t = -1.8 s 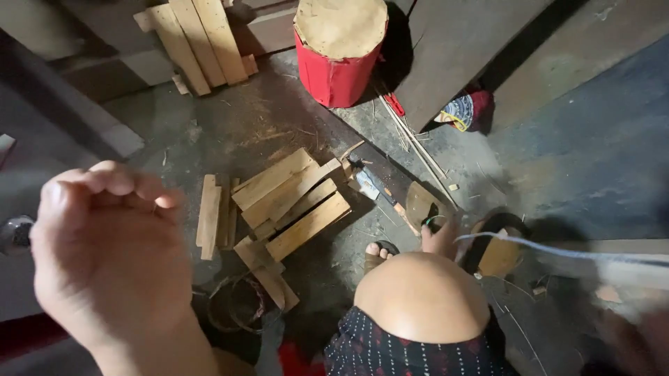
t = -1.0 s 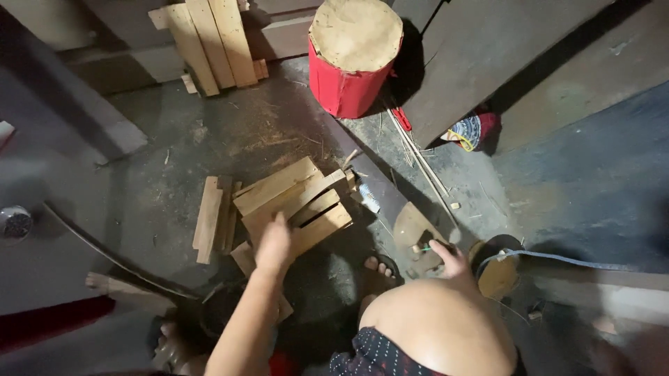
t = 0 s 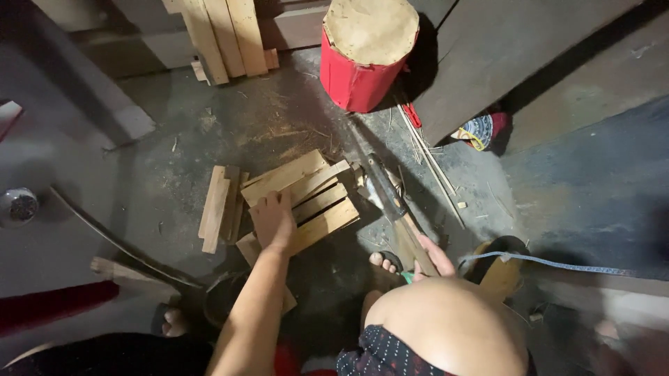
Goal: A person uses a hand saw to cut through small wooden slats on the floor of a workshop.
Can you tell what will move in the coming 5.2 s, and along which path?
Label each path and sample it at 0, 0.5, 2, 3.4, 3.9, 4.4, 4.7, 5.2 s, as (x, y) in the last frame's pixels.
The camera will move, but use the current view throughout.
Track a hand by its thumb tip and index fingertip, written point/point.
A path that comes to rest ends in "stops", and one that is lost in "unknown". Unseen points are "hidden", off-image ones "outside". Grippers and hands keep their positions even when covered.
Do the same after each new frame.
hand saw with wooden handle: (387, 198) (368, 205) (466, 146) (352, 190) (343, 207) (370, 208) (378, 212) (374, 221)
thin wooden slat: (311, 184) (304, 189) (299, 194) (275, 186) (275, 186) (315, 197) (316, 191) (302, 184)
slatted wooden panel: (301, 205) (301, 205) (297, 207) (266, 209) (262, 208) (303, 215) (310, 212) (310, 212)
left hand: (286, 213)/(286, 200) (283, 209)/(285, 202) (286, 208)/(283, 200) (318, 232)/(298, 199) (308, 226)/(327, 197) (338, 221)/(339, 206) (308, 192)/(308, 189) (326, 203)/(307, 186)
right hand: (414, 273)/(423, 238) (414, 274)/(416, 242) (518, 240)/(530, 209) (413, 294)/(408, 272) (396, 286)/(388, 268) (410, 289)/(408, 263) stops

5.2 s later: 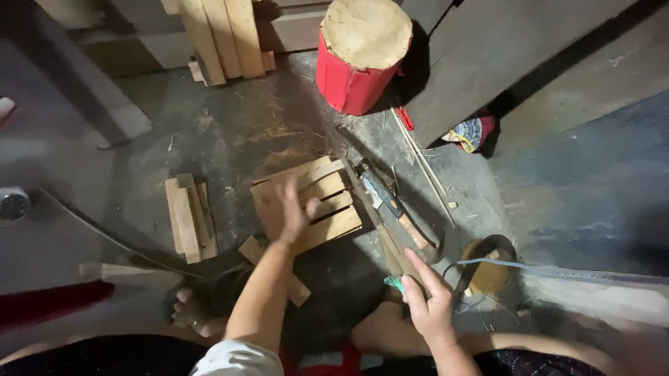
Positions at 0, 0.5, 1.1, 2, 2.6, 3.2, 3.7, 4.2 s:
hand saw with wooden handle: (371, 214) (363, 210) (340, 209) (363, 205) (344, 211) (357, 211) (381, 210) (387, 221)
slatted wooden panel: (308, 207) (306, 205) (294, 211) stops
short flat wooden plank: (275, 272) (275, 272) (275, 272) (275, 272) (275, 272) (275, 272) (252, 276) (162, 240)
coiled brown ring: (227, 309) (227, 309) (245, 300) (179, 282) (211, 211) stops
left hand: (323, 199)/(305, 183) (304, 243)/(313, 214) (226, 272)/(226, 271) (188, 264)/(182, 271) (261, 254)/(260, 242) (228, 237)/(220, 228) (251, 270)/(249, 265) (167, 224)/(145, 227)
right hand: (408, 278)/(408, 254) (422, 294)/(421, 260) (413, 296)/(407, 260) (427, 290)/(422, 259) (409, 286)/(404, 256) (418, 282)/(414, 252) (437, 281)/(432, 254) (452, 300)/(443, 267)

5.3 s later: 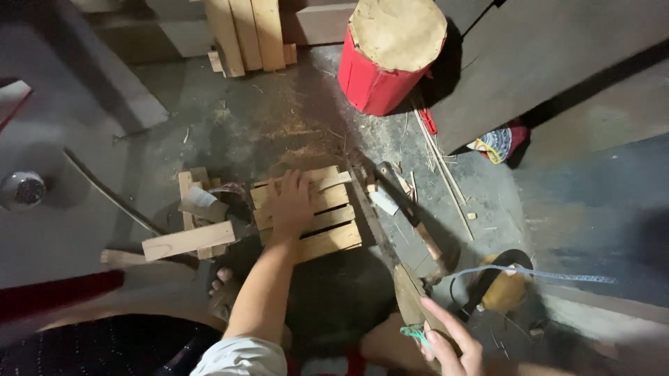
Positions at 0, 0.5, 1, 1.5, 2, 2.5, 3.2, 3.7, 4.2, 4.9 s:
hand saw with wooden handle: (385, 245) (379, 242) (374, 240) (371, 245) (365, 234) (363, 235) (357, 222) (350, 205) (351, 209) (365, 240)
left hand: (309, 192)/(307, 180) (311, 188)/(309, 179) (309, 193)/(309, 182) (306, 194)/(310, 189) (309, 197)/(309, 186) (311, 197)/(312, 185) (309, 197)/(308, 183) (312, 198)/(313, 194) (309, 205)/(313, 201) (317, 203)/(315, 201)
right hand: (428, 330)/(423, 300) (421, 327)/(419, 297) (413, 322)/(410, 294) (396, 322)/(403, 290) (389, 309)/(394, 278) (385, 312)/(393, 281) (378, 298)/(385, 270) (367, 264)/(374, 238) (371, 268)/(378, 243) (393, 322)/(398, 292)

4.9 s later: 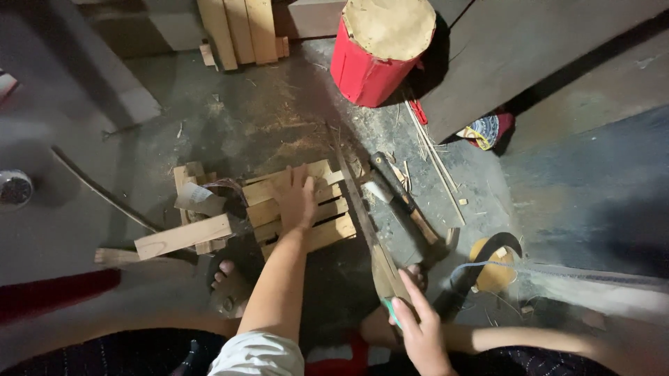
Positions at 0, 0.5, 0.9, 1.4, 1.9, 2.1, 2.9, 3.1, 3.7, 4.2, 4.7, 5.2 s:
hand saw with wooden handle: (366, 225) (363, 218) (356, 204) (364, 205) (363, 216) (365, 216) (357, 206) (357, 213) (361, 215) (362, 217) (350, 200) (357, 209)
left hand: (315, 192)/(313, 191) (311, 193)/(313, 188) (315, 190)/(313, 187) (318, 193)/(314, 184) (311, 190)/(313, 182) (308, 189)/(311, 178) (309, 182)/(322, 168) (308, 187)/(321, 170) (306, 189)/(309, 179) (312, 181)/(311, 161) (314, 178)/(310, 159) (307, 185)/(311, 160)
right hand: (397, 300)/(400, 273) (392, 285)/(395, 260) (381, 263)/(385, 239) (394, 269)/(397, 244) (385, 280)/(388, 253) (389, 277)/(392, 252) (386, 272)/(389, 247) (388, 279)/(391, 253) (389, 280)/(393, 256) (394, 288)/(396, 263) (374, 259)/(376, 236) (386, 272)/(386, 248)

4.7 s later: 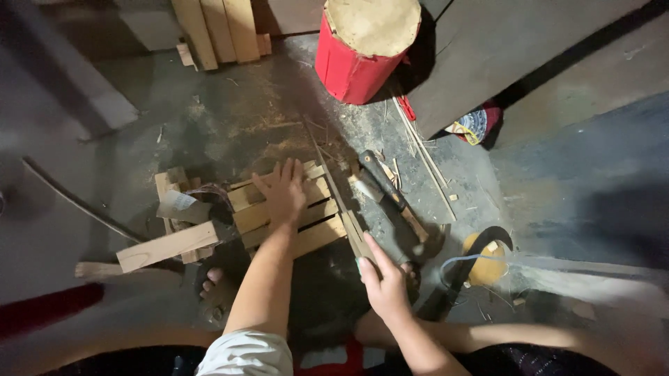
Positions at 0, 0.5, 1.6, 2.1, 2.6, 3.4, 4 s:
hand saw with wooden handle: (340, 204) (347, 212) (354, 232) (345, 213) (337, 194) (358, 242) (355, 236)
left hand: (303, 181)/(298, 161) (296, 188)/(299, 162) (295, 188)/(302, 164) (298, 186)/(302, 167) (295, 188)/(306, 172) (296, 185)/(305, 175) (304, 184)/(305, 169)
right hand: (366, 263)/(368, 239) (378, 276)/(378, 251) (384, 308)/(385, 277) (365, 275)/(368, 247) (357, 245)/(361, 219) (388, 316)/(388, 285) (389, 313)/(390, 281)

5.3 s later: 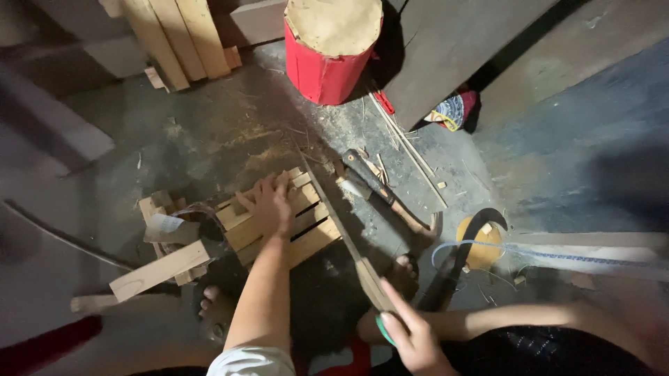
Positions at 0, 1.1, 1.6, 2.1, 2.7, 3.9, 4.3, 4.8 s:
hand saw with wooden handle: (348, 242) (335, 218) (377, 233) (373, 232) (374, 237) (373, 240) (371, 241) (380, 237)
thin wooden slat: (277, 193) (280, 195) (285, 199) (290, 187) (333, 204) (289, 188) (282, 201) (285, 191)
left hand: (293, 189)/(288, 176) (282, 201)/(292, 184) (279, 187)/(277, 185) (300, 189)/(291, 186) (342, 173)/(350, 155) (288, 190)/(293, 166) (287, 188)/(280, 177) (289, 177)/(283, 165)
right hand: (383, 308)/(381, 275) (364, 280)/(364, 250) (417, 306)/(413, 276) (401, 314)/(410, 269) (394, 311)/(396, 279) (389, 315)/(389, 282) (388, 316)/(391, 280) (404, 307)/(412, 275)

